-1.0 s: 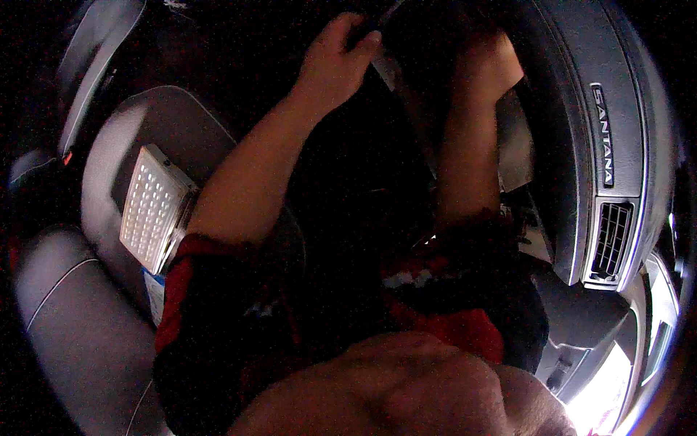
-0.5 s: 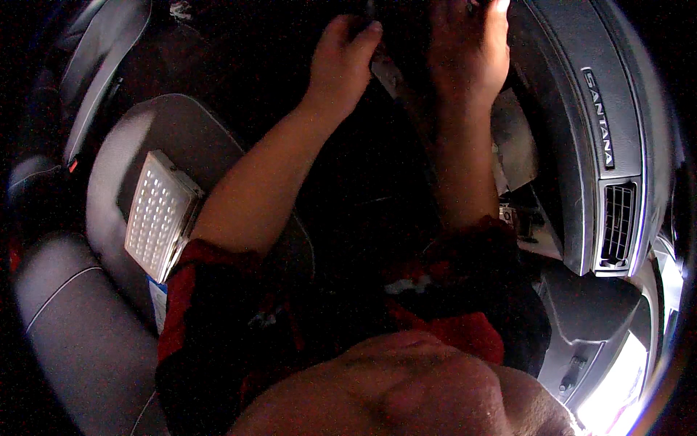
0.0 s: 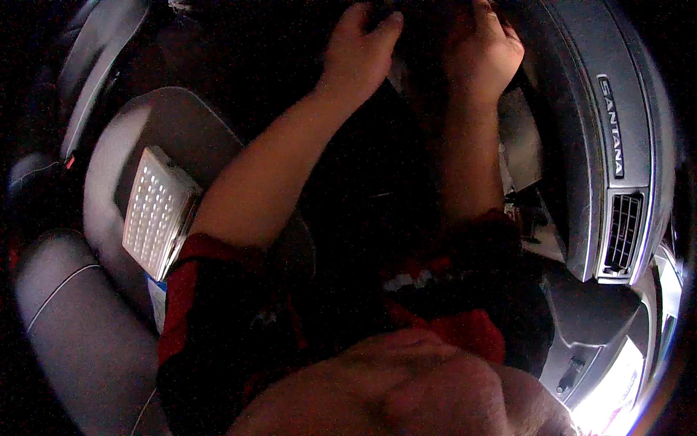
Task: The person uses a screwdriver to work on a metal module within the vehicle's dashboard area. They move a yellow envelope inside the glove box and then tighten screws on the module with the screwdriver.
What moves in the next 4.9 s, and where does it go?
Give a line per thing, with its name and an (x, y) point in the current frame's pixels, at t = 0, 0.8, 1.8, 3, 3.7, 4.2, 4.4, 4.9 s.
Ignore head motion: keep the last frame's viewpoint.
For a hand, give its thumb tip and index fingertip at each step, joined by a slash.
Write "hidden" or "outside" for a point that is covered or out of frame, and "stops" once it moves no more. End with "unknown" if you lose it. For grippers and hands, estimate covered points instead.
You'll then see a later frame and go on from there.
blue-handled screwdriver: (380, 10) (391, 5) (391, 11) (402, 18) (390, 9) (388, 4) outside outside
yellowish-brown envelope: (517, 137) (454, 68) (462, 97) (485, 79) (516, 54) (514, 49) (514, 49) hidden
left hand: (391, 16)/(375, 13) (399, 13)/(384, 10) (399, 16)/(379, 6) (411, 21)/(381, 14) (398, 11)/(385, 9) (392, 11)/(378, 5) (390, 10)/(373, 3) outside
right hand: outside outside (487, 38)/(494, 36) (512, 43)/(526, 38) outside outside outside outside

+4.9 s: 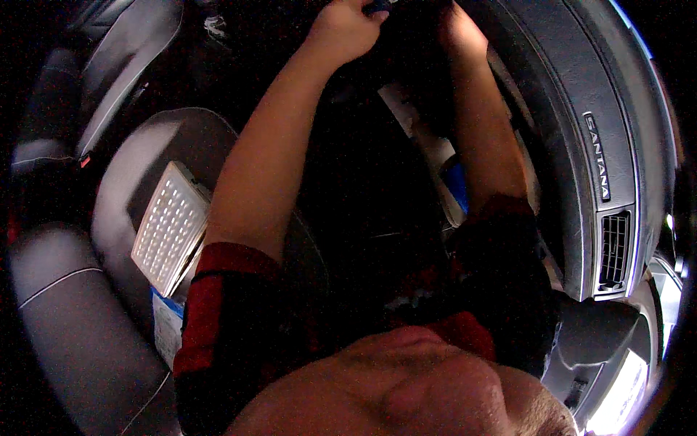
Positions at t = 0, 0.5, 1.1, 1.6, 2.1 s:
blue-handled screwdriver: (382, 4) (389, 12) (394, 2) (396, 2) (408, 5)
left hand: (380, 9)/outside (390, 17)/(374, 1) (386, 11)/outside (385, 14)/outside (399, 14)/(384, 2)

